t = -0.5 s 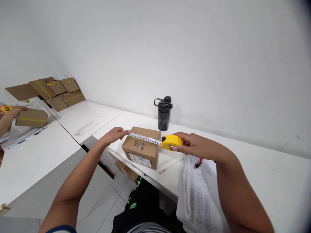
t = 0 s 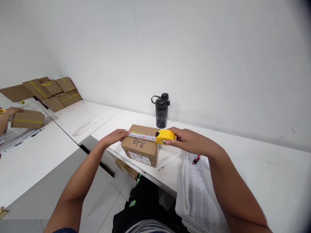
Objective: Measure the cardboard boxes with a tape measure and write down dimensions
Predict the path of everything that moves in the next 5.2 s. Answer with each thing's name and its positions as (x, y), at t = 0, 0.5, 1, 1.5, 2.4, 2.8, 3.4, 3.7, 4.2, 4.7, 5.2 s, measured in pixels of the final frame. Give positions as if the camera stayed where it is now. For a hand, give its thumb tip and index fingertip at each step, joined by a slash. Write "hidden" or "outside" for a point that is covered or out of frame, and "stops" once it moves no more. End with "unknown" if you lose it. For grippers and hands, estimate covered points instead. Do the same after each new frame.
yellow tape measure: (166, 137) (143, 155) (137, 153) (136, 156) (134, 159) (141, 145) (162, 142) (177, 131) (173, 128) (157, 129) (139, 133)
small cardboard box with yellow tape and white label: (141, 146) (141, 146) (141, 146) (141, 146) (141, 146) (141, 146) (141, 146) (141, 146) (142, 144) (142, 149) (154, 156)
left hand: (131, 131)/(127, 138) (147, 116)/(143, 121) (155, 129)/(150, 133) (156, 127)/(150, 133) (148, 116)/(145, 121) (155, 103)/(150, 103) (153, 83)/(145, 92) (147, 116)/(140, 124) (158, 162)/(154, 135) (128, 156)/(128, 142) (142, 157)/(132, 140)
right hand: (167, 140)/(169, 140) (134, 164)/(135, 146) (133, 163)/(136, 140) (133, 167)/(133, 144) (137, 167)/(131, 152) (151, 153)/(150, 155) (155, 159)/(174, 126) (196, 148)/(169, 118) (187, 116)/(165, 126) (150, 131)/(152, 127) (134, 141)/(140, 134)

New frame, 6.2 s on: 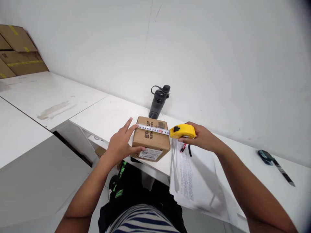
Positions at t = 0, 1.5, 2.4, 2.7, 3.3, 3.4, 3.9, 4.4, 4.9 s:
yellow tape measure: (183, 132) (182, 132) (174, 142) (162, 154) (145, 156) (143, 153) (147, 149) (149, 151) (171, 157)
left hand: (145, 148)/(138, 125) (143, 147)/(139, 124) (143, 146)/(138, 127) (134, 145)/(134, 142) (151, 112)/(151, 114) (150, 113)/(149, 115) (154, 115)/(152, 120) (160, 116)/(153, 116) (175, 137)/(170, 142)
right hand: (179, 139)/(179, 132) (178, 141)/(173, 131) (176, 144)/(170, 132) (164, 153)/(158, 141) (135, 160)/(153, 138) (134, 158)/(152, 138) (134, 155)/(154, 134) (142, 154)/(157, 135) (165, 158)/(174, 146)

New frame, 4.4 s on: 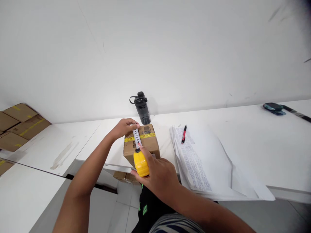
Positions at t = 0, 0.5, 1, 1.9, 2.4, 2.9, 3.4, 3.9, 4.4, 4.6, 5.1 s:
yellow tape measure: (141, 163) (154, 163) (152, 170) (135, 169) (158, 138) (154, 137) (177, 181) (178, 124) (178, 129) stops
small cardboard box with yellow tape and white label: (142, 144) (142, 144) (139, 144) (129, 145) stops
red and black pen: (184, 134) (184, 134) (184, 134) (184, 134) (184, 134) (184, 134) (184, 134) (184, 134) (195, 139) (214, 137) (213, 134)
left hand: (140, 125)/(138, 127) (146, 145)/(152, 148) (136, 160)/(130, 132) (121, 167)/(123, 169) (114, 144)/(112, 151) (107, 141)/(110, 144) (170, 188)/(167, 178) (177, 121)/(174, 122) (178, 126)/(173, 124) (177, 126)/(173, 123) (178, 126)/(176, 119)
right hand: (134, 169)/(139, 147) (155, 165)/(154, 151) (155, 173)/(152, 159) (140, 167)/(131, 159) (158, 144)/(158, 136) (155, 143)/(156, 135) (180, 182)/(174, 166) (194, 128)/(185, 125) (200, 129)/(194, 129) (199, 131)/(195, 130) (193, 134)/(196, 142)

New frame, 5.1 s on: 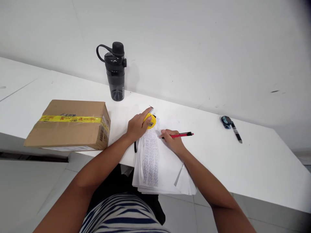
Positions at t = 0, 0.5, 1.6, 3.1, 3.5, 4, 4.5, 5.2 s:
yellow tape measure: (150, 121) (150, 122) (150, 121) (151, 122) (151, 121) (151, 122) (149, 123) (30, 179)
red and black pen: (179, 135) (176, 137) (176, 137) (181, 139) (149, 131) stops
left hand: (149, 117)/(150, 109) (150, 118)/(151, 110) (150, 118)/(150, 109) (153, 119)/(150, 113) (151, 119)/(151, 111) (150, 118)/(151, 110) (152, 125)/(152, 114) outside
right hand: (161, 130)/(161, 138) (158, 133)/(168, 141) (158, 133)/(166, 142) (166, 128)/(166, 134) (176, 127)/(181, 114) (174, 127)/(179, 115) (164, 128)/(167, 118) (57, 177)/(23, 154)

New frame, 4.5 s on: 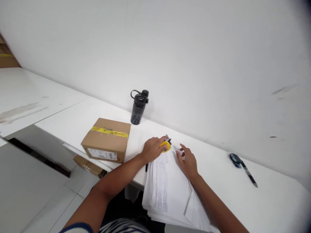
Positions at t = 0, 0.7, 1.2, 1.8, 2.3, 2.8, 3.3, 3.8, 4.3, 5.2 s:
yellow tape measure: (165, 146) (108, 157) (143, 138) (142, 137) (146, 137) (144, 138) (127, 160) (115, 153) (106, 161) (101, 164)
left hand: (168, 147)/(168, 139) (81, 153)/(82, 157) (93, 134)/(89, 141) (102, 132)/(99, 138) (101, 132)/(101, 137) (105, 134)/(105, 137) (109, 115)/(103, 120) (129, 122)/(123, 126) (133, 125)/(122, 126) (132, 119)/(125, 125)
right hand: (177, 154)/(180, 145) (116, 162)/(110, 143) (141, 140)/(139, 129) (145, 139)/(140, 133) (147, 141)/(143, 135) (145, 141)/(141, 135) (124, 163)/(124, 153) (103, 156)/(115, 149) (88, 172)/(106, 148) (87, 180)/(99, 153)

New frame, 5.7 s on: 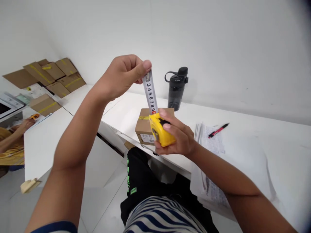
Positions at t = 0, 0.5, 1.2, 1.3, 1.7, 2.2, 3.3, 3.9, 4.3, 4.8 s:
yellow tape measure: (162, 130) (162, 137) (168, 138) (170, 137) (164, 138) (165, 123) (168, 132) (169, 130) (170, 131) (167, 129)
small cardboard box with yellow tape and white label: (150, 127) (150, 127) (150, 127) (150, 127) (150, 127) (150, 127) (139, 129) (143, 133) stops
left hand: (148, 61)/(144, 75) (173, 43)/(158, 64) (149, 34)/(140, 59) (149, 41)/(141, 62) (151, 47)/(144, 65) (141, 62)/(135, 73) (139, 152)/(126, 136) (127, 140)/(126, 130) (131, 129)/(132, 114) (131, 129)/(131, 114)
right hand: (151, 142)/(151, 125) (178, 128)/(147, 116) (180, 129)/(152, 124) (185, 120)/(154, 125) (171, 123)/(152, 124) (160, 118)/(162, 106) (157, 130)/(164, 120) (156, 128)/(162, 119) (156, 129)/(162, 120) (154, 128)/(159, 119)

